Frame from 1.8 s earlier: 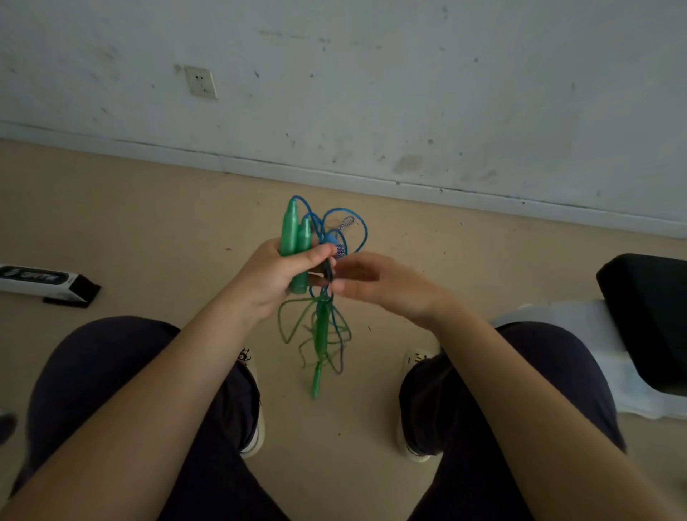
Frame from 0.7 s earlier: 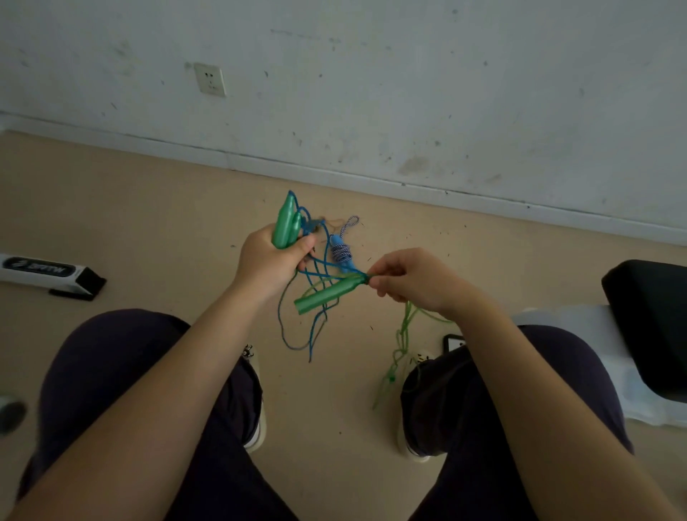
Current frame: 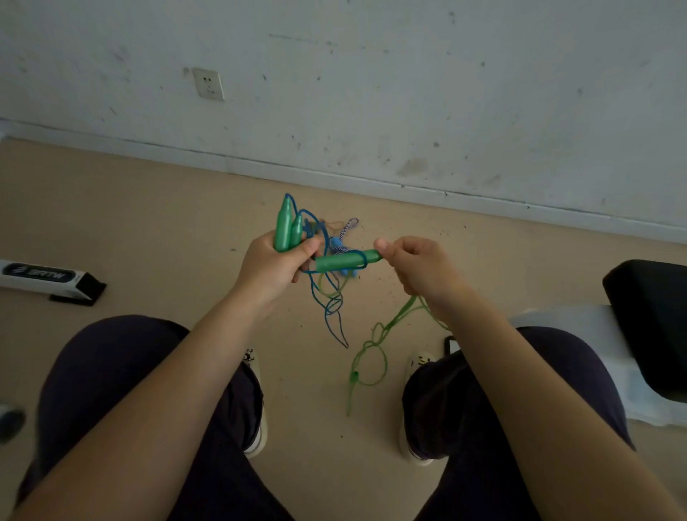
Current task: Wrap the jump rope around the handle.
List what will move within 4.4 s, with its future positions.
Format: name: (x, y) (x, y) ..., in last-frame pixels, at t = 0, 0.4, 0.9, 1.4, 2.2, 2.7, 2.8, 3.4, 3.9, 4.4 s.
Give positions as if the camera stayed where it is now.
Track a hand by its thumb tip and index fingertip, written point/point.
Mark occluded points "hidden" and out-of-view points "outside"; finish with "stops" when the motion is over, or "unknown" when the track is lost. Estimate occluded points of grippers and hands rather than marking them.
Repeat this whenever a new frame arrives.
blue jump rope with green handles: (291, 233) (278, 232) (316, 254) (327, 271) (341, 291) (342, 252) (309, 220) (367, 314) (353, 287) (357, 268)
all-green jump rope: (381, 306) (404, 311) (365, 363) stops
left hand: (316, 239)/(314, 246) (306, 235)/(307, 240) (351, 260)/(354, 263) (359, 278)/(357, 287) (366, 298)/(354, 308) (349, 265)/(337, 284) (319, 228)/(317, 251) (365, 330)/(346, 340) (362, 280)/(350, 320) (346, 265)/(351, 282)
right hand: (373, 239)/(392, 262) (378, 250)/(394, 271) (331, 297)/(335, 272) (384, 239)/(392, 249) (350, 261)/(349, 273) (381, 231)/(379, 236) (391, 232)/(398, 230) (345, 284)/(355, 273) (348, 286)/(350, 273) (363, 259)/(357, 248)

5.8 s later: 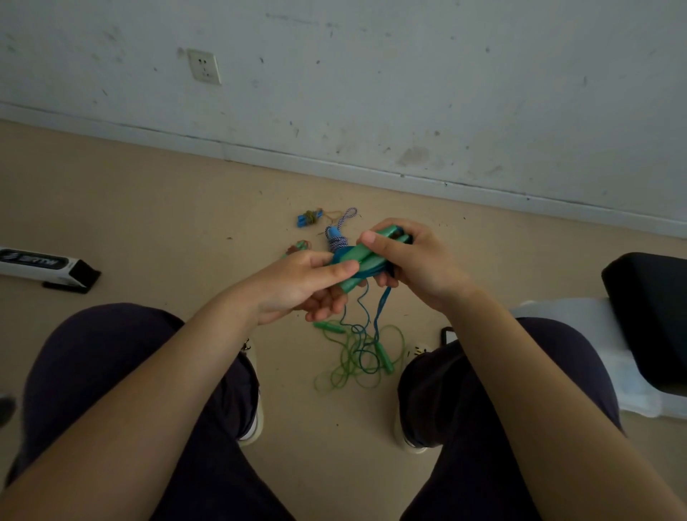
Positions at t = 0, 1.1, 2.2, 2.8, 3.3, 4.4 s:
blue jump rope with green handles: (367, 256) (338, 227) (360, 285) (356, 262) (336, 222) (356, 276)
left hand: (360, 263)/(355, 282) (328, 233)/(326, 231) (365, 286)/(368, 273) (356, 264)/(353, 265) (327, 226)/(327, 235) (355, 279)/(351, 283)
right hand: (362, 235)/(360, 245) (343, 265)/(342, 284) (345, 256)/(361, 265) (354, 240)/(358, 257) (346, 250)/(340, 264) (353, 246)/(353, 257)

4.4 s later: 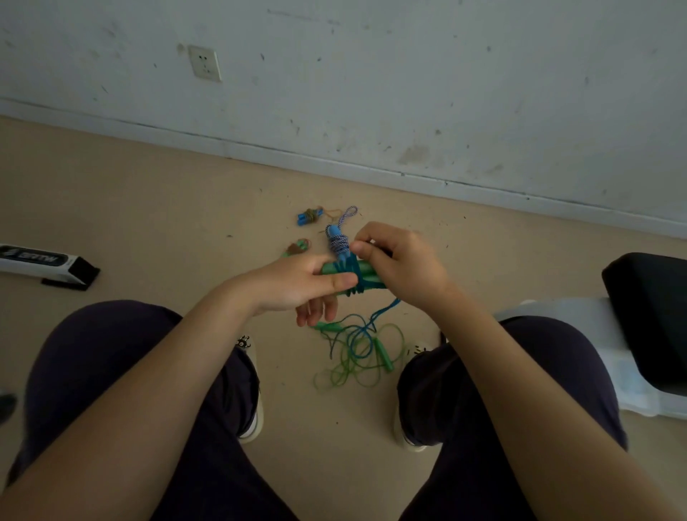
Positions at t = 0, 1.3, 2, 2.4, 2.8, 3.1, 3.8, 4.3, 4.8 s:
blue jump rope with green handles: (359, 274) (356, 286) (353, 254) (318, 204) (338, 256) (360, 289) (360, 268) (338, 221) (322, 235)
left hand: (358, 277)/(353, 281) (363, 296)/(343, 316) (356, 265)/(340, 287) (321, 212)/(313, 244) (346, 267)/(323, 288) (364, 304)/(337, 315) (360, 276)/(339, 298) (340, 232)/(329, 259) (329, 241)/(310, 269)
right hand: (355, 244)/(356, 255) (347, 249)/(347, 260) (366, 226)/(351, 254) (351, 248)/(349, 258) (351, 252)/(356, 260) (346, 265)/(360, 272) (364, 227)/(352, 259) (343, 256)/(343, 243) (352, 258)/(363, 270)

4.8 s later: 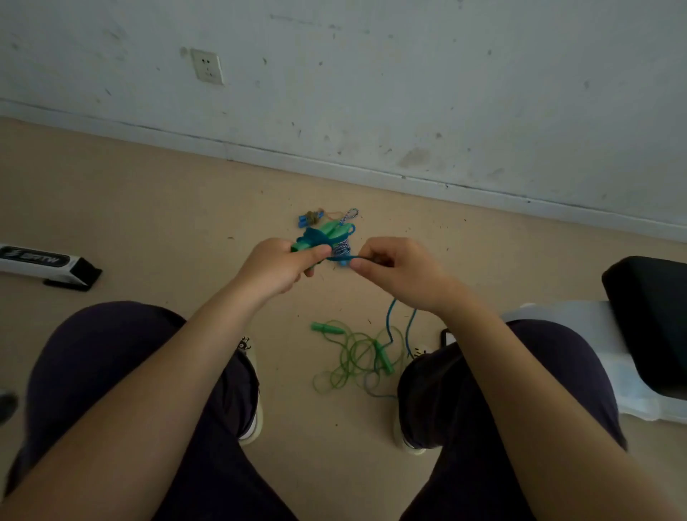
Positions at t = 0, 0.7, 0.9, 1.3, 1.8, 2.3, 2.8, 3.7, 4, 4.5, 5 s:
blue jump rope with green handles: (322, 237) (361, 286) (360, 283) (343, 225) (328, 246) (362, 285) (360, 266) (322, 204) (315, 206) (280, 191) (357, 285)
left hand: (329, 243)/(310, 271) (364, 299)/(344, 313) (358, 294)/(338, 307) (342, 237)/(332, 264) (329, 254)/(308, 278) (362, 296)/(342, 311) (365, 279)/(344, 293) (320, 206)/(321, 245) (314, 207)/(314, 243) (286, 195)/(291, 227) (358, 296)/(338, 313)
right hand: (352, 260)/(363, 272) (349, 252)/(355, 260) (352, 251)/(360, 258) (353, 251)/(345, 237) (359, 242)/(375, 262) (355, 245)/(368, 265) (357, 234)/(373, 257) (349, 254)/(348, 276) (358, 244)/(352, 257) (346, 246)/(348, 270) (352, 246)/(358, 259)

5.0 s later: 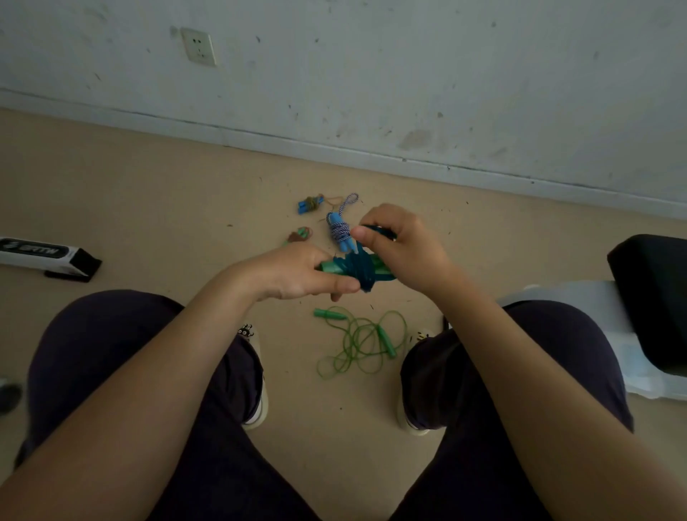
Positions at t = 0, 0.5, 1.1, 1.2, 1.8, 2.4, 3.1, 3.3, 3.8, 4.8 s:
blue jump rope with green handles: (359, 269) (359, 268) (357, 277) (357, 275) (326, 218) (331, 256) (347, 274) (349, 267) (330, 226) (323, 227)
left hand: (360, 280)/(340, 298) (363, 280)/(356, 296) (374, 290)/(363, 288) (374, 290)/(364, 285) (335, 213)/(335, 198) (345, 262)/(340, 255) (365, 272)/(367, 253) (366, 265)/(369, 225) (339, 219)/(340, 214) (345, 232)/(328, 219)
right hand: (353, 229)/(359, 242) (347, 227)/(353, 240) (343, 243)/(357, 244) (344, 243)/(357, 248) (346, 237)/(345, 233) (350, 236)/(352, 252) (345, 244)/(362, 240) (352, 236)/(364, 251) (358, 238)/(353, 251) (365, 223)/(387, 236)

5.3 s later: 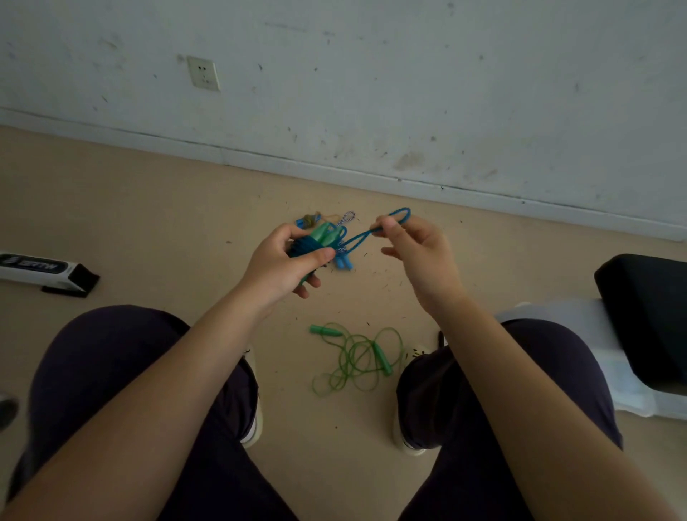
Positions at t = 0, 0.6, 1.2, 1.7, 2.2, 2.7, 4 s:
blue jump rope with green handles: (315, 248) (319, 248) (315, 242) (317, 241) (329, 247) (332, 255) (334, 277)
left hand: (332, 251)/(314, 238) (339, 250)/(322, 239) (328, 235)/(319, 234) (331, 236)/(325, 231) (342, 242)/(340, 237) (348, 252)/(342, 246) (351, 275)/(337, 272)
right hand: (383, 223)/(373, 226) (389, 218)/(391, 231) (363, 243)/(368, 238) (362, 245)/(363, 240) (365, 236)/(367, 230) (359, 237)/(378, 239) (377, 228)/(389, 235)

